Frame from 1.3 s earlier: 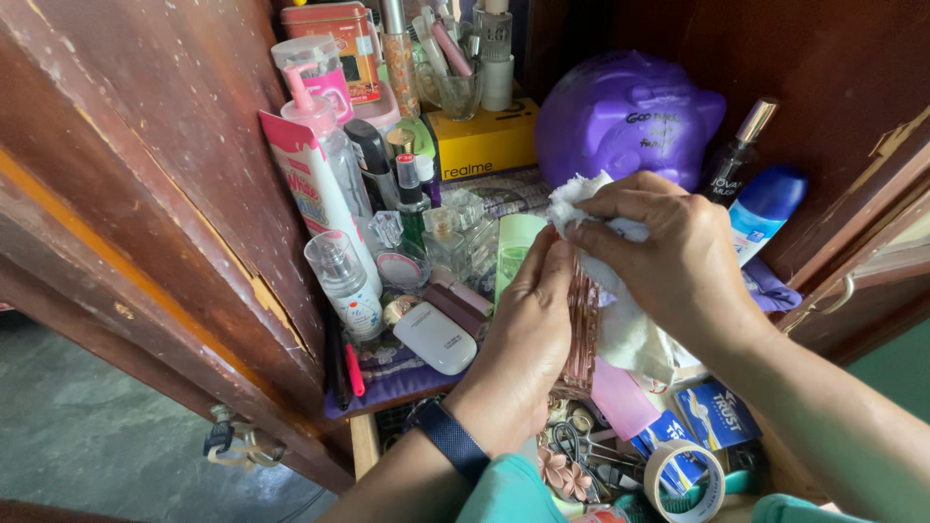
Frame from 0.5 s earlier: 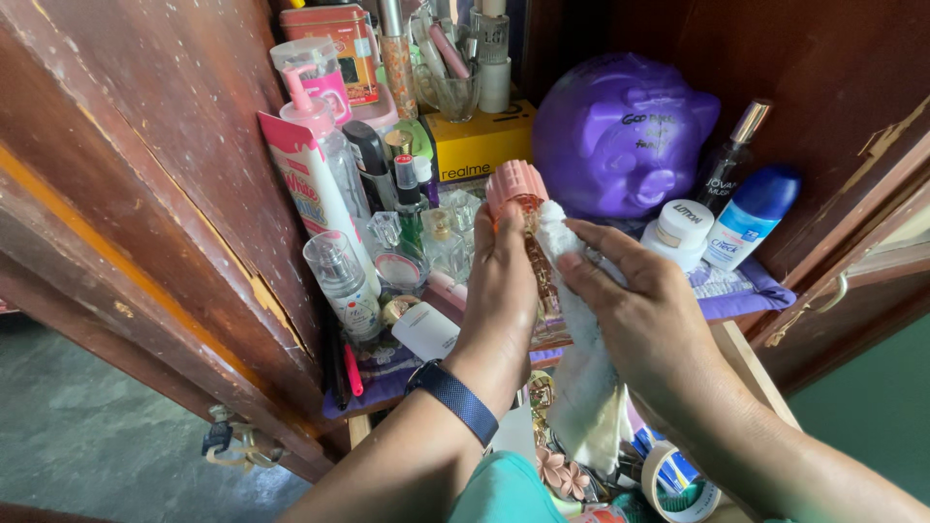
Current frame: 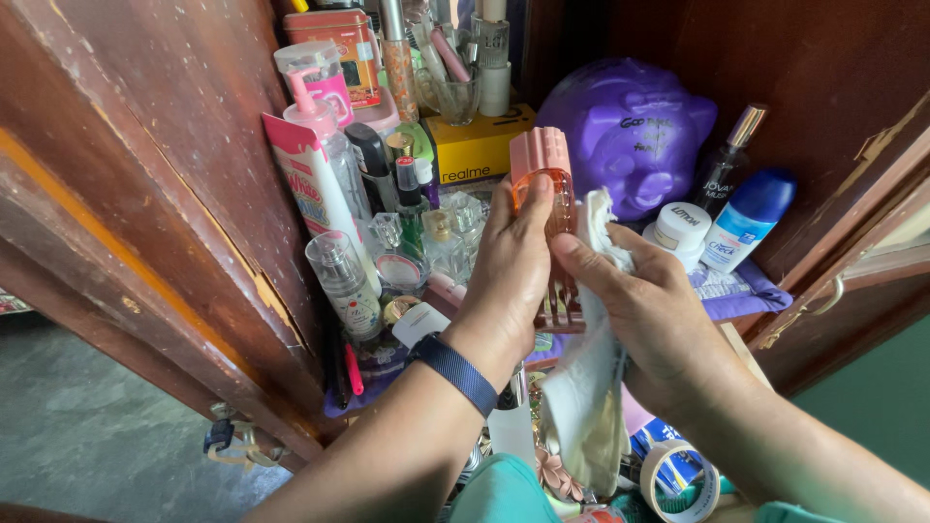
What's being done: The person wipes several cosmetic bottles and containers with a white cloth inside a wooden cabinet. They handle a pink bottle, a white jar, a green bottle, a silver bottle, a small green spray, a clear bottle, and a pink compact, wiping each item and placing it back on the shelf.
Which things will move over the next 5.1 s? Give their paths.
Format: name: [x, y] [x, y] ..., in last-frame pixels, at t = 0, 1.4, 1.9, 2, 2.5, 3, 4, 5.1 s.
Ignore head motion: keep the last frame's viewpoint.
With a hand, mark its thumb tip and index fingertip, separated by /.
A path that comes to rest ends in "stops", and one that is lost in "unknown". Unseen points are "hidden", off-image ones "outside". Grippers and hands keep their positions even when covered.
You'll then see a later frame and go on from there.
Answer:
pink perfume bottle: [549, 225] [546, 191] [581, 180] [600, 174] [656, 190] [659, 190] [661, 193] [686, 121]
white cloth: [589, 363] [599, 383] [616, 376] [625, 395] [639, 401] [644, 407] [697, 361] [688, 363]
left hand: [540, 177]/[550, 173] [578, 186]/[533, 149] [605, 205]/[554, 164] [621, 200]/[576, 161] [661, 216]/[641, 164] [654, 239]/[625, 189] [668, 250]/[628, 218] [714, 207]/[656, 171]
right hand: [567, 241]/[555, 229] [593, 281]/[569, 285] [615, 306]/[602, 313] [604, 328]/[605, 331] [606, 348]/[599, 327] [604, 349]/[599, 328] [696, 275]/[703, 262] [666, 287]/[651, 281]

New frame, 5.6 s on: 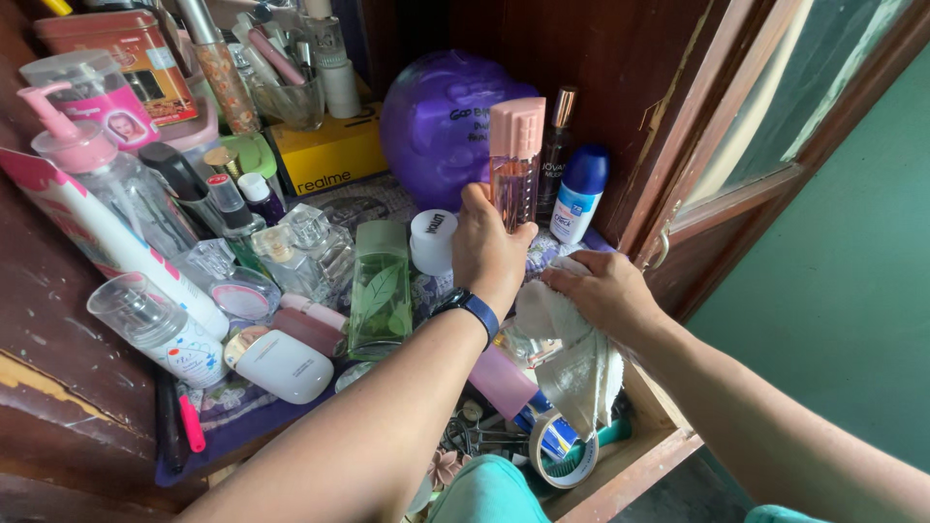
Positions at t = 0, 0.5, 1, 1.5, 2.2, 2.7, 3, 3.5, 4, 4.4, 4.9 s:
white cloth: [573, 346] [569, 350] [570, 345] [568, 350] [570, 353] [570, 353] [570, 354] [577, 352] [549, 308] stops
left hand: [530, 224]/[492, 199] [523, 231]/[480, 174] [538, 236]/[494, 154] [530, 233]/[482, 155] [527, 241]/[477, 159] [528, 239]/[479, 162] [531, 240]/[479, 161] [509, 240]/[459, 162] [449, 226]/[439, 180] [435, 244]/[430, 203] [434, 246]/[425, 195]
right hand: [546, 275]/[549, 274] [545, 282]/[553, 272] [543, 282]/[553, 272] [541, 286]/[553, 266] [542, 288]/[554, 268] [541, 290]/[554, 269] [542, 289]/[556, 266] [534, 278]/[549, 266] [491, 240]/[528, 220] [478, 240]/[512, 216] [480, 244]/[528, 220]

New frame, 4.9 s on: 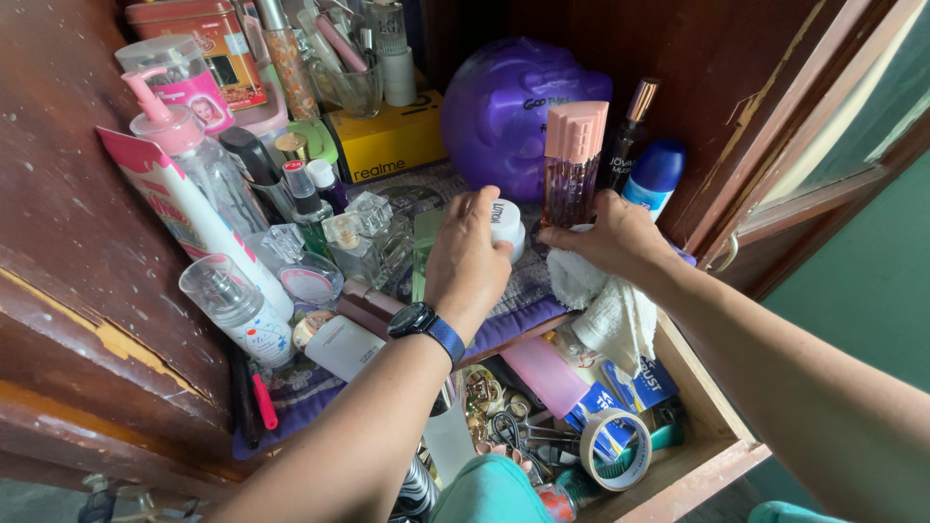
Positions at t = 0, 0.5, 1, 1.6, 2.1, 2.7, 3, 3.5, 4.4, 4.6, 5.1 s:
white cloth: [604, 305] [596, 310] [597, 311] [651, 365] [640, 367] [598, 357] [600, 364] [635, 299] [635, 292] [635, 292] [621, 326]
white two-tier lotion jar: [506, 231] [506, 230] [503, 230] [511, 226] [511, 230] [531, 260] [534, 268] [518, 258] [519, 255] [519, 256] [511, 254]
blue roll-on deodorant: [651, 185] [651, 185] [651, 185] [651, 185] [651, 185] [651, 185] [651, 185] [646, 191] [609, 182] stops
left hand: [499, 242]/[492, 189] [503, 252]/[492, 193] [505, 257]/[485, 190] [525, 246]/[502, 181] [519, 260]/[489, 187] [531, 292]/[501, 202] [521, 314]/[508, 219] [519, 288]/[491, 193] [517, 266]/[488, 178] [516, 271]/[487, 183] [524, 297]/[489, 197]
right hand: [540, 241]/[589, 217] [532, 250]/[579, 226] [537, 247]/[574, 222] [586, 289]/[595, 263] [588, 301]/[588, 259] [547, 296]/[561, 251] [551, 297]/[568, 256] [625, 225]/[643, 233] [611, 228]/[633, 210] [613, 223]/[632, 204] [599, 252]/[613, 222]

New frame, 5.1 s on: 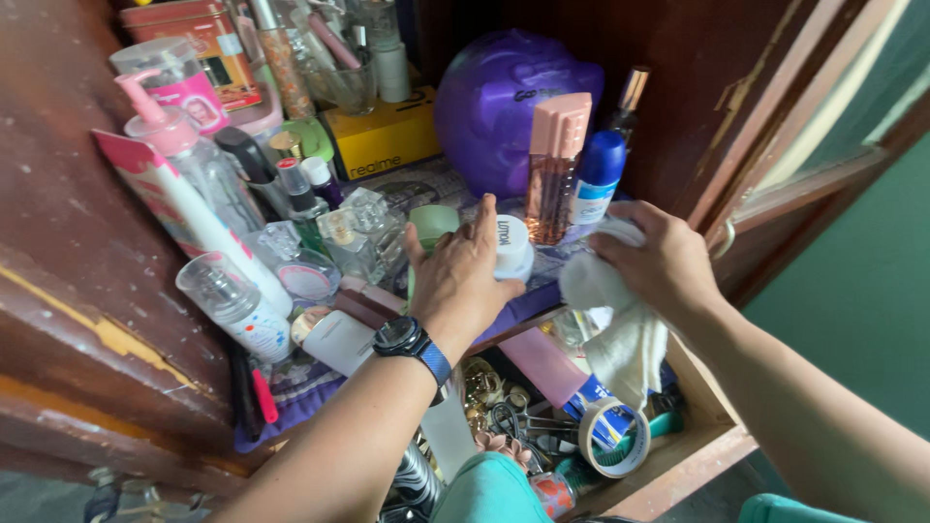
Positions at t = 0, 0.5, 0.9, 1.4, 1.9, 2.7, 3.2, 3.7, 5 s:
white cloth: [618, 317] [658, 297] [697, 295] [684, 316] [682, 332] [650, 343] [533, 354] [505, 334] [492, 341]
white two-tier lotion jar: [510, 247] [586, 256] [622, 236] [638, 219] stops
green perfume bottle: [427, 254] [427, 254] [427, 254] [427, 254] [427, 254] [427, 254] [427, 254] [423, 291] [462, 242]
left hand: [521, 288]/[485, 189] [603, 303]/[576, 229] [612, 258]/[617, 200] [640, 236]/[642, 203] [638, 229]/[631, 173] [575, 277]/[556, 220] [472, 337]/[451, 286] [444, 333]/[425, 274] [453, 232]/[452, 229]
right hand: [595, 243]/[609, 213] [643, 235]/[632, 192] [669, 230]/[648, 189] [673, 246]/[671, 225] [663, 257]/[656, 230] [626, 271]/[635, 255] [540, 343]/[530, 308] [503, 265]/[502, 238] [474, 231]/[460, 230]

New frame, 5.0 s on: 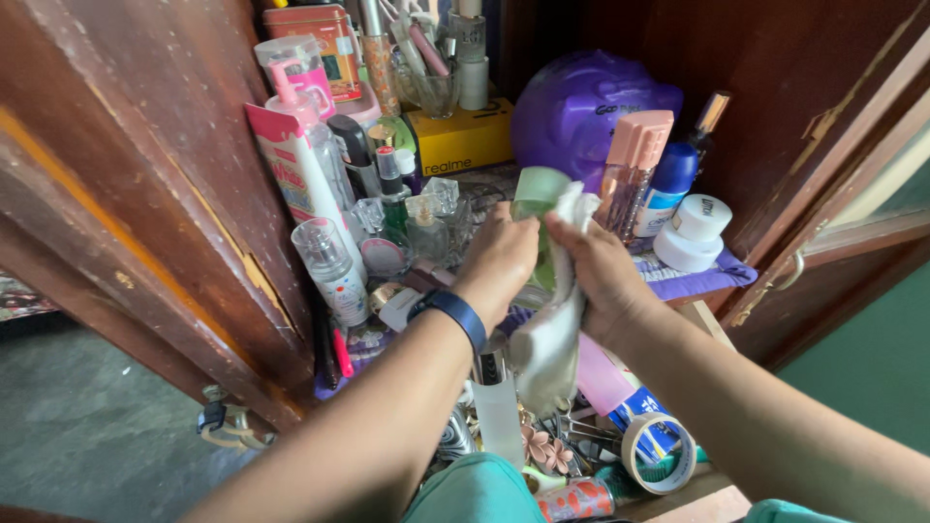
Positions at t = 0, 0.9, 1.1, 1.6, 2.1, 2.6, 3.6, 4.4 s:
white cloth: [557, 320] [549, 282] [550, 293] [499, 187] [479, 165] [504, 207] [545, 281] [556, 343]
green perfume bottle: [539, 225] [447, 234] [423, 255] [452, 262] [458, 257] [456, 258] [449, 278] [520, 229]
left hand: [529, 218]/[523, 218] [447, 215]/[432, 191] [421, 233]/[408, 208] [439, 224]/[438, 210] [450, 220]/[448, 207] [453, 232]/[444, 218] [439, 253]/[440, 243] [511, 193]/[494, 194]
right hand: [553, 215]/[536, 216] [488, 233]/[512, 181] [508, 243]/[487, 216] [460, 145]/[447, 123] [445, 133]/[434, 121] [471, 188]/[458, 172] [549, 273]/[528, 243] [558, 230]/[517, 233]

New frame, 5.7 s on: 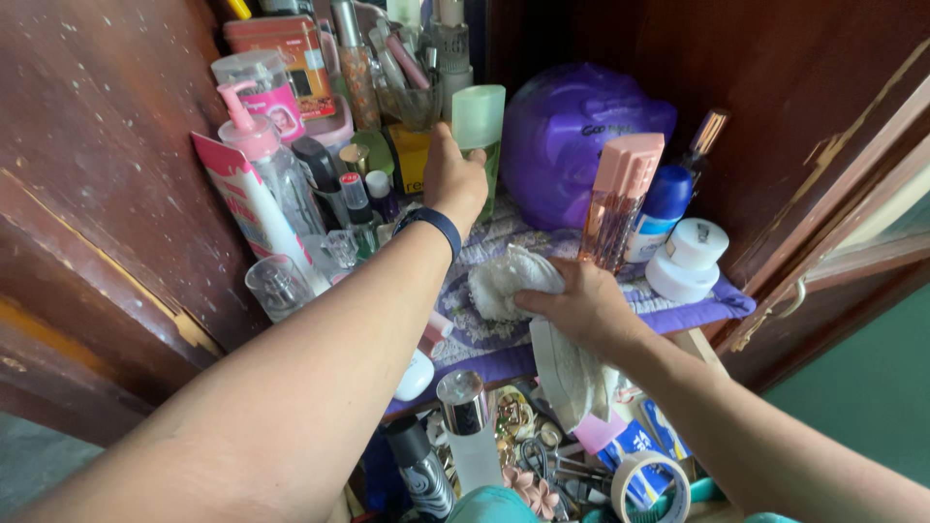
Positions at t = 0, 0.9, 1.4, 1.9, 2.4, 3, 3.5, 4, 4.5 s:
white cloth: [545, 320] [543, 318] [546, 316] [543, 322] [555, 332] [549, 348] [557, 355] [552, 359] [500, 471]
left hand: [479, 150]/[454, 128] [469, 175]/[448, 154] [470, 173]/[443, 147] [464, 161]/[422, 126] [449, 238]/[416, 165] [446, 461]/[456, 455] [440, 466]/[451, 446] [418, 437]/[421, 419] [470, 481]/[447, 433]
right hand: [516, 299]/[533, 272] [517, 296]/[533, 271] [519, 297]/[533, 274] [520, 300]/[531, 279] [526, 304]/[534, 281] [548, 328]/[536, 276] [556, 328]/[541, 289] [525, 334]/[540, 286] [481, 449]/[490, 376]

